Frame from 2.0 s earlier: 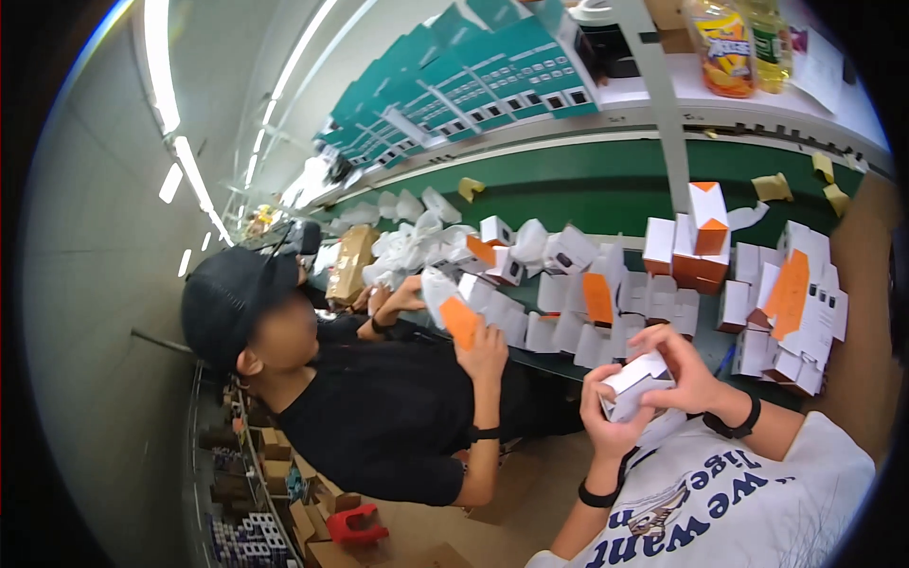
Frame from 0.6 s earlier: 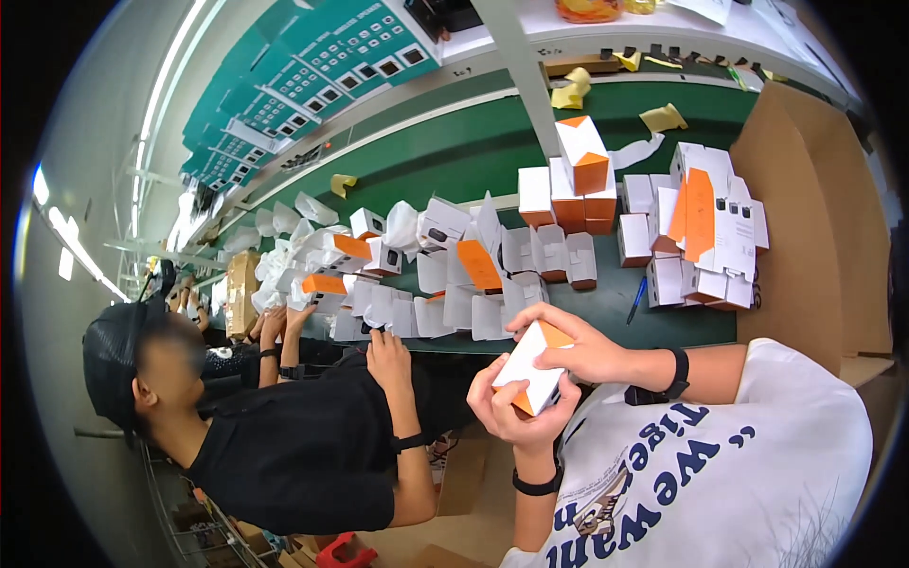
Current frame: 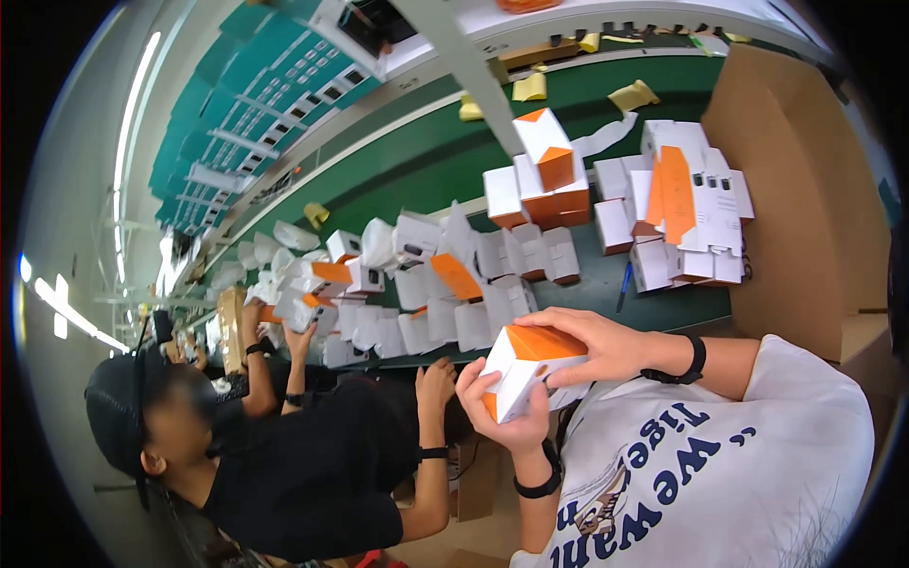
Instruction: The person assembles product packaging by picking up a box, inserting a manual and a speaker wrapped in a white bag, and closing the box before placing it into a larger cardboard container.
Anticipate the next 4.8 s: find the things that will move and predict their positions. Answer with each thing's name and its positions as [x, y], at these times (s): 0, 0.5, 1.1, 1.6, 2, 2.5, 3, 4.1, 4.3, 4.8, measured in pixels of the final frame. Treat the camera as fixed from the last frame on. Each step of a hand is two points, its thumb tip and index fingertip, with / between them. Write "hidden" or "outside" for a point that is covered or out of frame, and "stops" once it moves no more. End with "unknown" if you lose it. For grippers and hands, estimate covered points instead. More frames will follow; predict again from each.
white and orange product box: [528, 369] [620, 301] [584, 258] stops
white and orange product box: [693, 199] [693, 199] [693, 199] [682, 191] [690, 195] [592, 274] [610, 251] [600, 311] [523, 374] [473, 419]
left hand: [538, 380]/[496, 377] [562, 352]/[553, 346] [568, 422]/[568, 420] [634, 279]/[622, 256] [664, 246]/[637, 231] [564, 296]/[548, 275] [497, 340]/[532, 288] [593, 321]/[587, 304] [498, 386]/[438, 390] [461, 436]/[440, 420]
right hand: [553, 389]/[522, 320] [629, 306]/[630, 292] [576, 270]/[597, 259] [689, 221]/[726, 202] [709, 218]/[719, 208] [650, 279]/[644, 241] [658, 272]/[641, 225] [624, 261]/[616, 214] [549, 353]/[530, 326] [480, 407]/[440, 368]

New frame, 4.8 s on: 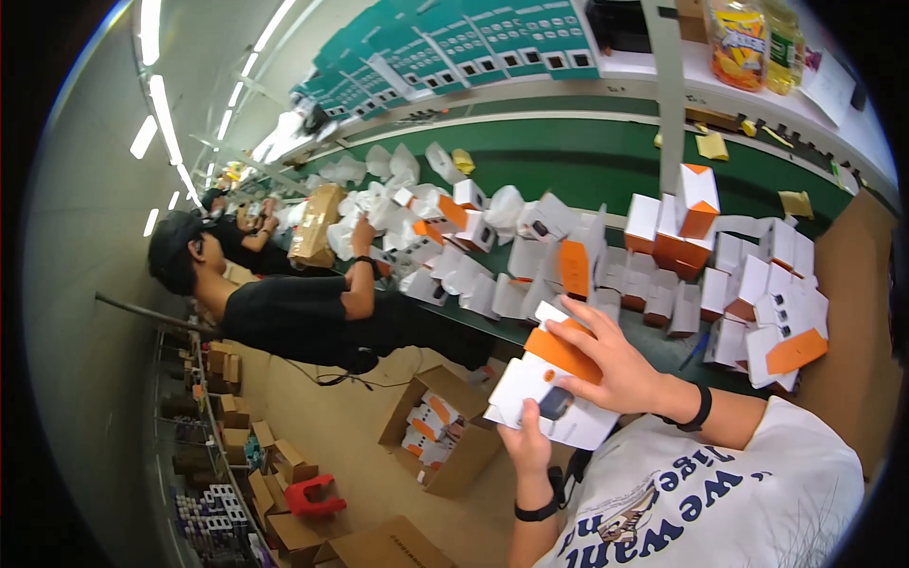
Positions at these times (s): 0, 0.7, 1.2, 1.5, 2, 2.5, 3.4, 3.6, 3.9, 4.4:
white and orange product box: [557, 386] [552, 380] [559, 395] [543, 398] [546, 389] [536, 388] [628, 347] [631, 330] stops
left hand: [525, 400]/[511, 378] [561, 383]/[513, 360] [562, 385]/[535, 391] [534, 386]/[512, 385] [581, 395]/[531, 396] [548, 404]/[505, 398] [609, 350]/[620, 361] [591, 358]/[601, 366] [620, 369]/[624, 376] [712, 380]/[711, 356]
right hand: [566, 380]/[557, 328] [558, 377]/[564, 332] [554, 400]/[561, 377] [539, 387]/[553, 372] [545, 383]/[535, 350] [564, 390]/[549, 333] [627, 339]/[638, 316] [640, 339]/[657, 305] [794, 326]/[826, 328] [782, 332]/[816, 318]

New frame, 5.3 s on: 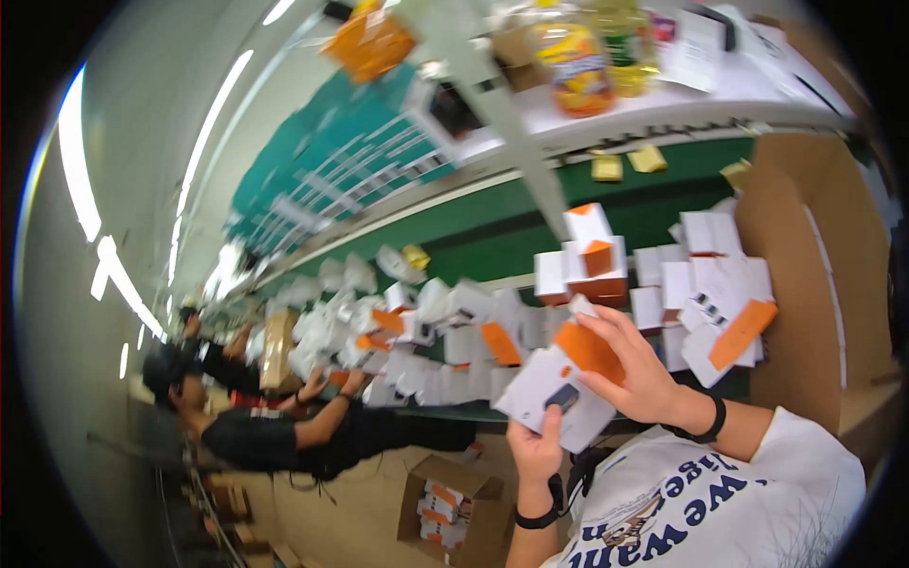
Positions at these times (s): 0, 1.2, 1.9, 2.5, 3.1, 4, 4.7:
white and orange product box: [564, 383] [442, 483] [440, 469] [572, 418] [604, 381] stops
white and orange product box: [726, 327] [726, 327] [726, 327] [726, 327] [726, 327] [691, 293] [677, 351]
white and orange product box: hidden hidden hidden hidden hidden [666, 256] [686, 277]
left hand: [554, 408]/[536, 385] [456, 479]/[440, 477] [479, 471]/[434, 473] [516, 434]/[506, 419] [595, 412]/[571, 402] [697, 323]/[687, 300] [660, 355]/[654, 329]
right hand: [590, 377]/[584, 318] [450, 480]/[452, 463] [456, 461]/[439, 429] [579, 417]/[598, 377] [645, 358]/[658, 360] [734, 313]/[760, 270] [704, 342]/[726, 289]

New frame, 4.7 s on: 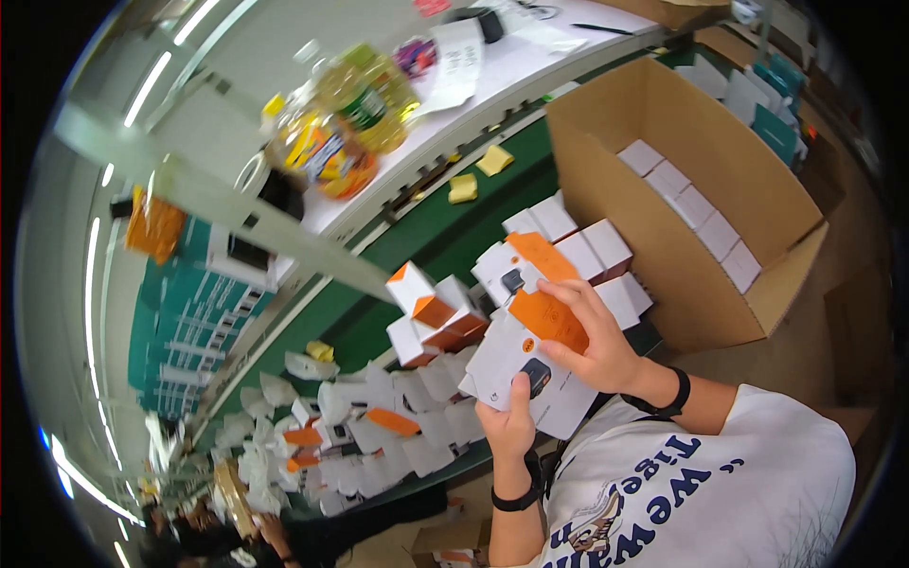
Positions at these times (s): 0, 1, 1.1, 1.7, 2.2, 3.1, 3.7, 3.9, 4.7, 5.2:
white and orange product box: [537, 362] [440, 529] [440, 529] [424, 521] [428, 517] [442, 504] [453, 482] [513, 435] [533, 397] [533, 397]
white and orange product box: [514, 266] [514, 266] [514, 266] [514, 266] [514, 266] [514, 266] [514, 266] [514, 266] [523, 288] [509, 320]
left hand: [518, 376]/[502, 355] [459, 529]/[413, 539] [459, 530]/[414, 541] [432, 523]/[406, 532] [441, 517]/[407, 523] [467, 502]/[440, 516] [433, 498]/[422, 502] [481, 453]/[463, 444] [521, 426]/[535, 428] [499, 441]/[489, 427]
right hand: [549, 347]/[545, 289] [448, 543]/[431, 522] [448, 545]/[432, 524] [426, 530]/[403, 498] [440, 523]/[431, 509] [457, 498]/[411, 469] [484, 507]/[444, 444] [539, 447]/[515, 404] [531, 323]/[545, 290] [523, 312]/[519, 290]

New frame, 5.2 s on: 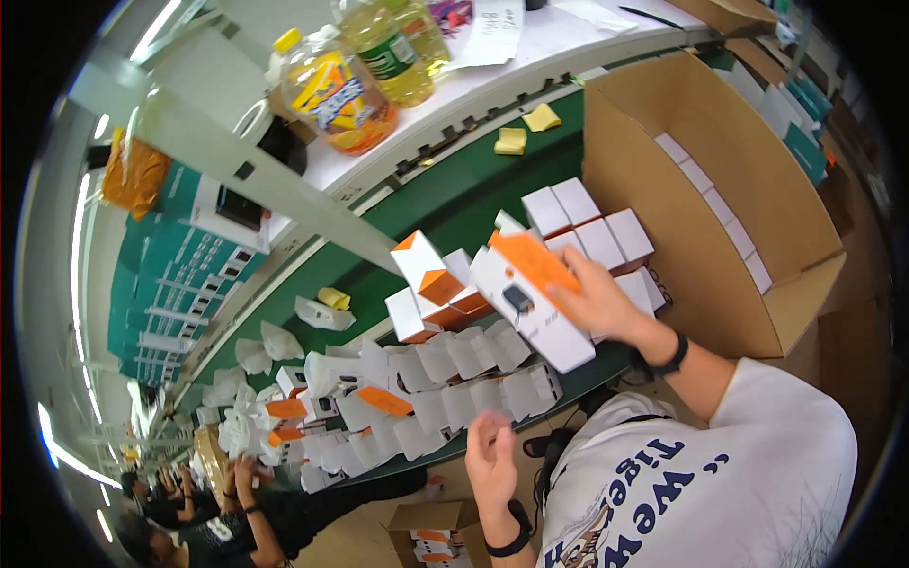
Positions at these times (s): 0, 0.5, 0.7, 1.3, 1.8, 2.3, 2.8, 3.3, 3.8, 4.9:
white and orange product box: [533, 298] [453, 457] [446, 487] [371, 528] [390, 541] [368, 544] [363, 547] [363, 544] [366, 535] [359, 551]
left hand: [506, 428]/[495, 410] [456, 475]/[447, 456] [459, 494]/[442, 481] [410, 542]/[362, 530] [381, 545]/[372, 529] [372, 542]/[343, 530] [366, 543]/[340, 539] [365, 540]/[347, 542] [363, 524]/[360, 532] [375, 551]/[372, 556]
right hand: [550, 292]/[548, 267] [460, 449]/[424, 410] [452, 486]/[425, 465] [405, 530]/[385, 520] [378, 539]/[352, 516] [367, 544]/[349, 513] [369, 540]/[361, 522] [369, 537]/[363, 519] [367, 535]/[363, 515] [372, 544]/[336, 525]

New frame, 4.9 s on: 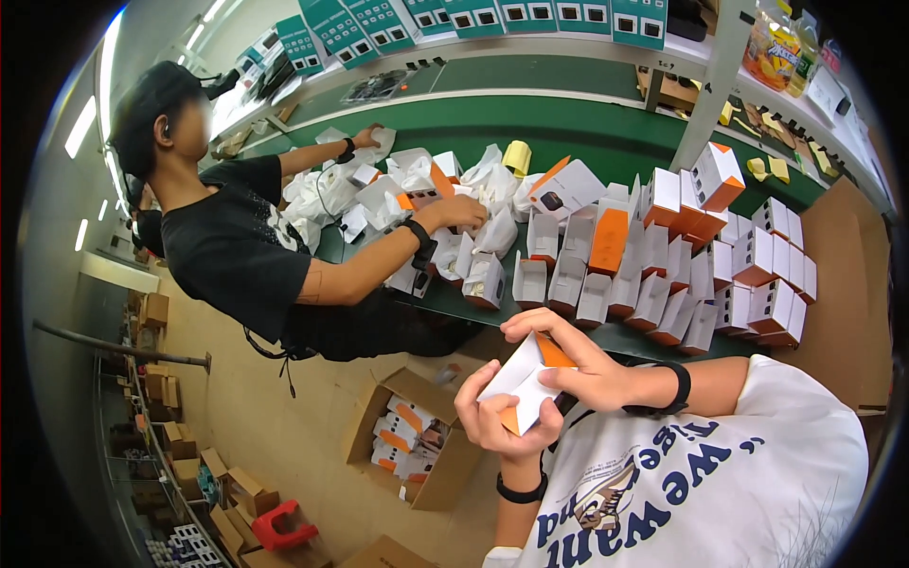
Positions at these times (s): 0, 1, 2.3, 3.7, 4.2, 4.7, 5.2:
white and orange product box: [528, 383] [460, 431] [412, 351] [395, 382] [375, 367] [399, 368] [400, 370]
speaker wrapped in white bag: [496, 231] [496, 231] [484, 224] [375, 320] [362, 312] [387, 309] [373, 337]
left hand: [543, 393]/[513, 402] [479, 451]/[436, 435] [413, 361]/[379, 341] [390, 379]/[386, 318] [382, 368]/[358, 315] [398, 361]/[371, 331] [405, 368]/[360, 342]
right hand: [545, 381]/[511, 332] [445, 387]/[463, 404] [508, 241]/[499, 216] [389, 321]/[360, 328] [371, 330]/[361, 295] [394, 329]/[388, 305] [386, 342]/[355, 322]

